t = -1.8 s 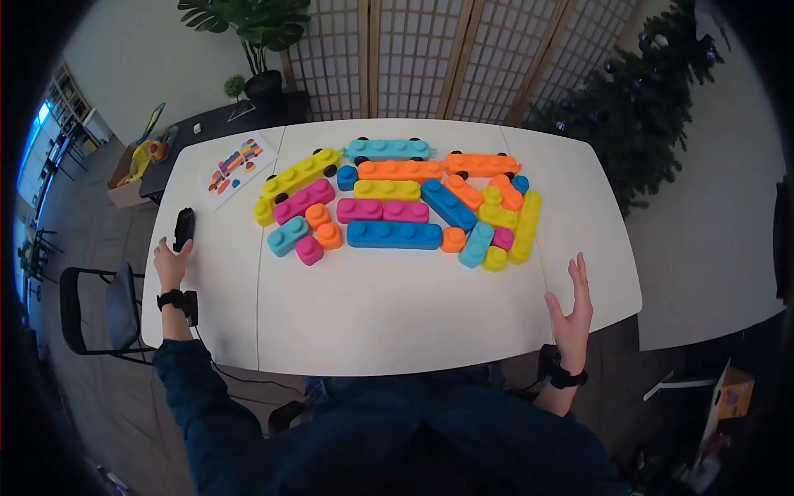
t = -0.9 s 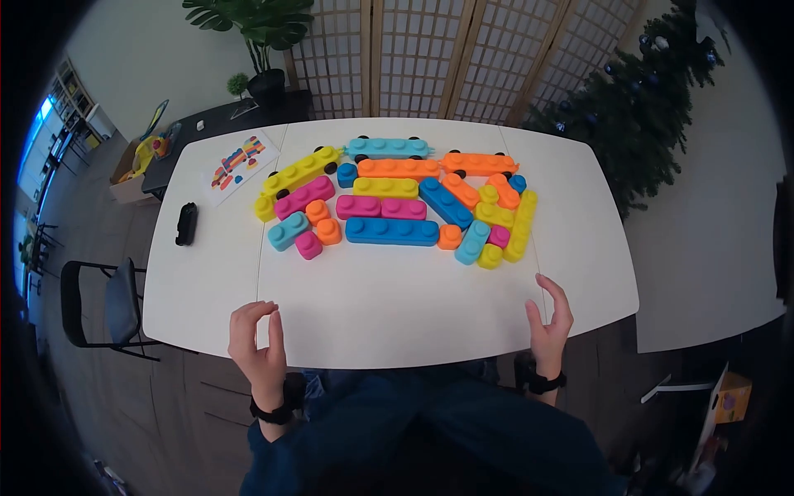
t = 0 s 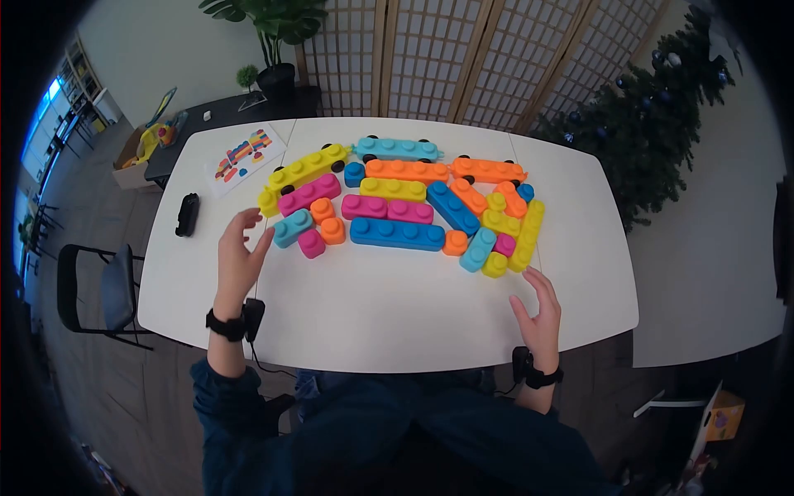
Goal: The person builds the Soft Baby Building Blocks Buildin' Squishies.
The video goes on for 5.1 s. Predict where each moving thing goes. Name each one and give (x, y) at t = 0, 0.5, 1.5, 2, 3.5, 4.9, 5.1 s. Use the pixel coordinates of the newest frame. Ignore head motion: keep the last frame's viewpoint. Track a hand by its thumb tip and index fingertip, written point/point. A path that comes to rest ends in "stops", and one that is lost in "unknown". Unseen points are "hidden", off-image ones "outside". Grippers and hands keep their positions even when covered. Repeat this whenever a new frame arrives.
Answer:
yellow wheeled base: (308, 169) (310, 166) (392, 270) (412, 286) stops
pink one-stud block: (311, 243) (311, 243) (311, 243) (311, 243) (311, 243) (371, 284) (373, 285)
left hand: (270, 228)/(258, 209) (296, 182)/(291, 160) (365, 287)/(370, 252) (385, 302)/(390, 269) (308, 244)/(302, 224) (377, 298)/(377, 270) (377, 298)/(377, 270)
right hand: (513, 295)/(526, 271) (504, 293)/(511, 271) (481, 289)/(490, 264) (450, 304)/(454, 273) (451, 293)/(450, 271) (447, 294)/(447, 271) unknown

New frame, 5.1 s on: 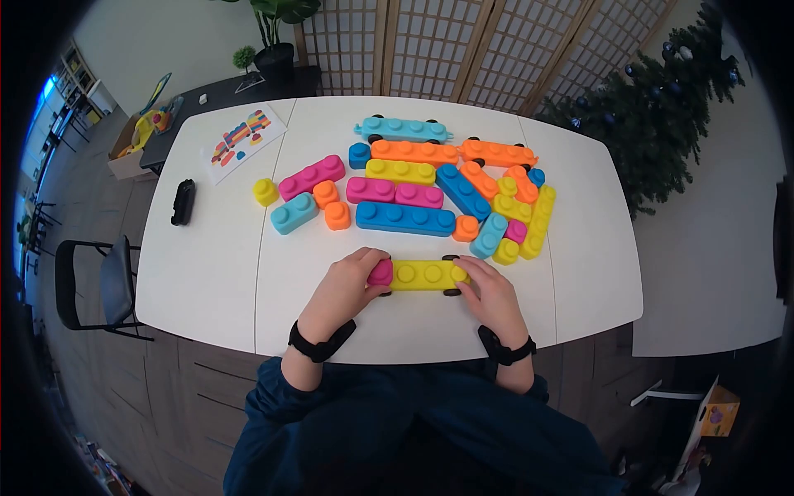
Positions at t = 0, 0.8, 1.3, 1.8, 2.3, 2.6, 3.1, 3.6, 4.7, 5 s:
pink three-stud block: (311, 176) (314, 177) (310, 163) (432, 244) (436, 268) (433, 269) (432, 262) (429, 263) stops
left hand: (385, 287)/(386, 257) (304, 192)/(293, 176) (291, 175)/(283, 161) (403, 249)/(404, 225) (380, 285)/(380, 251) (378, 278)/(380, 254) (378, 269)/(379, 244) (376, 270)/(378, 245) (267, 197)/(264, 174) (284, 196)/(279, 168)

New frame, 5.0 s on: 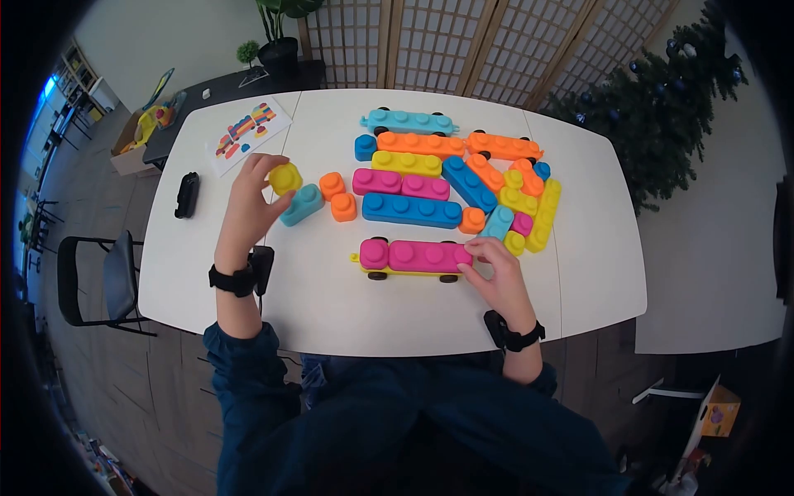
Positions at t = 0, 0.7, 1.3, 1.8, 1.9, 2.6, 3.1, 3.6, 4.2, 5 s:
yellow one-stud block: (285, 180) (398, 249) stops
light blue two-stud block: (301, 206) (301, 206) (301, 206) (301, 206) (301, 206) (301, 203) (324, 191) (441, 233) (444, 251) (443, 251)
left hand: (289, 187)/(285, 158) (397, 264)/(401, 229) (401, 268)/(407, 234) (404, 267)/(402, 227) (399, 269)/(396, 228) (297, 212)/(290, 185) (316, 209)/(315, 171) (416, 260)/(427, 204) (384, 263)/(391, 231) (379, 251)/(382, 219)
right hand: (461, 263)/(470, 251) (456, 263)/(465, 248) (455, 262)/(464, 249) (454, 262)/(462, 249) (454, 262)/(462, 249) (451, 262)/(460, 248) (457, 259)/(465, 239) (448, 256)/(451, 216) (455, 269)/(446, 236) (456, 268)/(448, 231)

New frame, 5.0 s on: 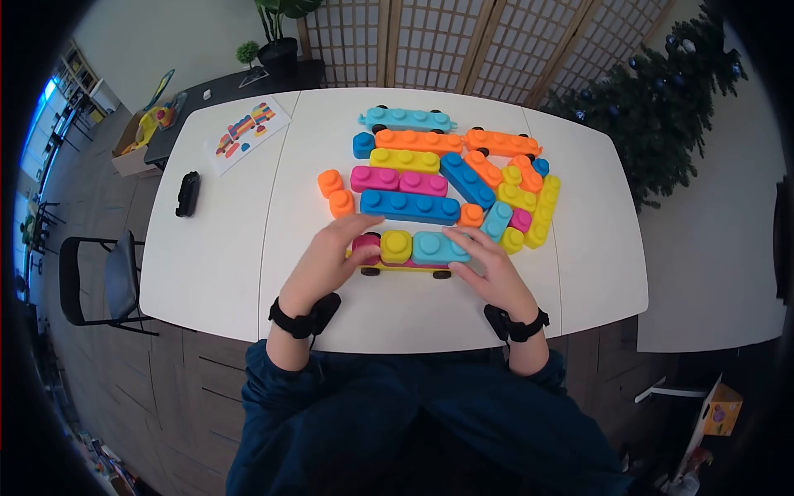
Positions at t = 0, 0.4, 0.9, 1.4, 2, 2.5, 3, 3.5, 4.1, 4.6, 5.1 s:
yellow wheeled base: (406, 269) (410, 268) (403, 267) (405, 270) (395, 268) (395, 268) (405, 269) (405, 269) (402, 267) (396, 269) (388, 269)
pink three-stud block: (422, 265) (426, 266) (417, 264) (415, 267) (410, 266) (408, 266) (410, 267) (411, 266) (412, 265) (407, 267) (400, 266)
yellow one-stud block: (396, 246) (400, 247) (388, 246) (385, 252) (380, 245) (380, 245) (388, 246) (388, 246) (381, 245) (374, 245) (367, 248)
light blue two-stud block: (440, 247) (445, 248) (435, 248) (433, 249) (432, 250) (432, 249) (436, 253) (436, 253) (424, 260) (419, 261) (413, 260)
orange one-stud block: (341, 203) (342, 204) (378, 203) (414, 240) (413, 242) (412, 241) (415, 242) (415, 242) (411, 240) (405, 241) (399, 241)
orange one-stud block: (330, 182) (330, 182) (330, 182) (330, 182) (330, 182) (330, 180) (420, 204) (455, 225) (445, 242) (441, 243) (434, 241)
left hand: (376, 247)/(379, 215) (345, 216)/(347, 189) (366, 216)/(377, 181) (404, 261)/(422, 228) (379, 217)/(377, 170) (329, 187)/(326, 163) (409, 223)/(422, 174) (423, 250)/(432, 199) (393, 258)/(400, 219) (375, 258)/(380, 217) (367, 266)/(377, 227)
right hand: (454, 264)/(445, 227) (464, 253)/(468, 221) (449, 257)/(453, 229) (440, 257)/(443, 230) (441, 257)/(443, 230) (440, 258)/(443, 231) (447, 241)/(455, 189) (458, 241)/(463, 198) (450, 258)/(452, 226) (446, 263)/(453, 222) (424, 267)/(428, 232)

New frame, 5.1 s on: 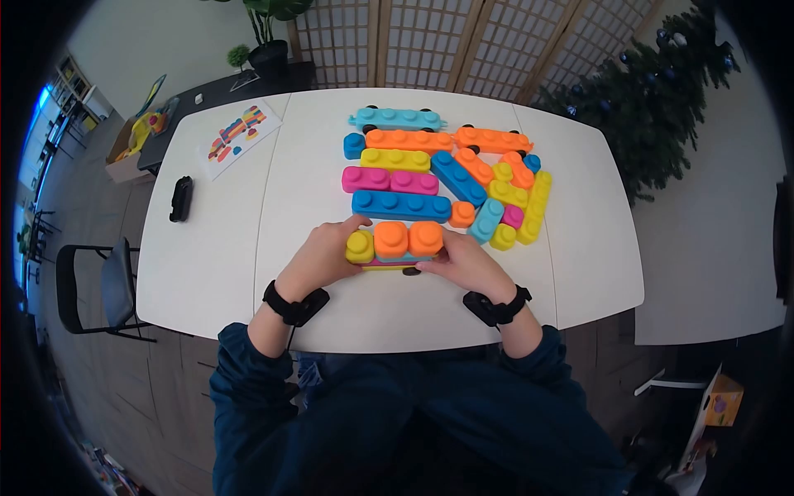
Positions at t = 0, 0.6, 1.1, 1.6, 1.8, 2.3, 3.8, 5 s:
yellow wheeled base: (381, 268) (370, 265) (300, 189) (308, 176) stops
pink three-stud block: (393, 264) (377, 260) (302, 178) (312, 164) stops
yellow one-stud block: (360, 247) (337, 248) (262, 182) (281, 162) stops
light blue two-stud block: (406, 258) (385, 251) (302, 163) (314, 148) stops
orange one-stud block: (391, 239) (364, 235) (276, 154) (296, 134) stops
orange one-stud block: (426, 238) (399, 227) (302, 134) (318, 119) stops
light blue wheeled base: (398, 119) (398, 119) (398, 119) (398, 119) (398, 119) (398, 119) (434, 147) (421, 255)
left hand: (361, 265)/(369, 226) (341, 268)/(341, 234) (278, 199)/(266, 169) (292, 182)/(279, 156) (294, 186)/(280, 150) (341, 229)/(331, 202) (347, 252)/(336, 223) (382, 276)/(387, 240)
right hand: (418, 265)/(421, 230) (404, 255)/(410, 224) (402, 243)/(407, 213) (408, 256)/(411, 229) (421, 245)/(422, 217) (440, 136)/(443, 117) (463, 174)/(459, 139) (455, 164)/(457, 146)

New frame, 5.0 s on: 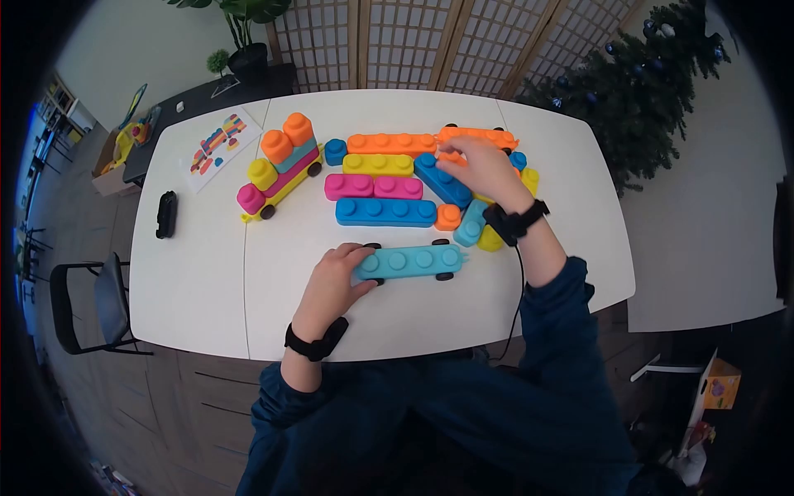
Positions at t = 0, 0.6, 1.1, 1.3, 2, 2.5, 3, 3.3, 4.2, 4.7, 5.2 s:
light blue wheeled base: (408, 262) (406, 261) (408, 261) (409, 262) (409, 275) (406, 274) (404, 274) (403, 273) (401, 273) stops
orange four-stud block: (392, 144) (391, 143) (416, 126) (422, 178) (412, 258) (408, 257) (406, 256) (405, 256) stops
dark blue one-stud block: (335, 151) (335, 151) (335, 151) (335, 151) (335, 151) (335, 151) (335, 151) (335, 151) (341, 149) (342, 138) (352, 253)
left hand: (371, 283)/(373, 248) (370, 283)/(372, 249) (370, 283)/(371, 252) (360, 255)/(354, 227) (365, 273)/(362, 243) (362, 270)/(360, 245) (359, 269)/(357, 243) (359, 268)/(356, 242) (331, 151)/(338, 139) (329, 141)/(333, 121) (349, 257)/(359, 235)
right hand: (439, 167)/(440, 148) (426, 145)/(426, 133) (455, 135)/(461, 122) (471, 183)/(477, 164) (457, 259)/(458, 239) (451, 262)/(453, 242) (448, 262)/(450, 240) (446, 261)/(449, 240) (446, 262)/(449, 241) (444, 262)/(447, 240) (440, 262)/(442, 240)

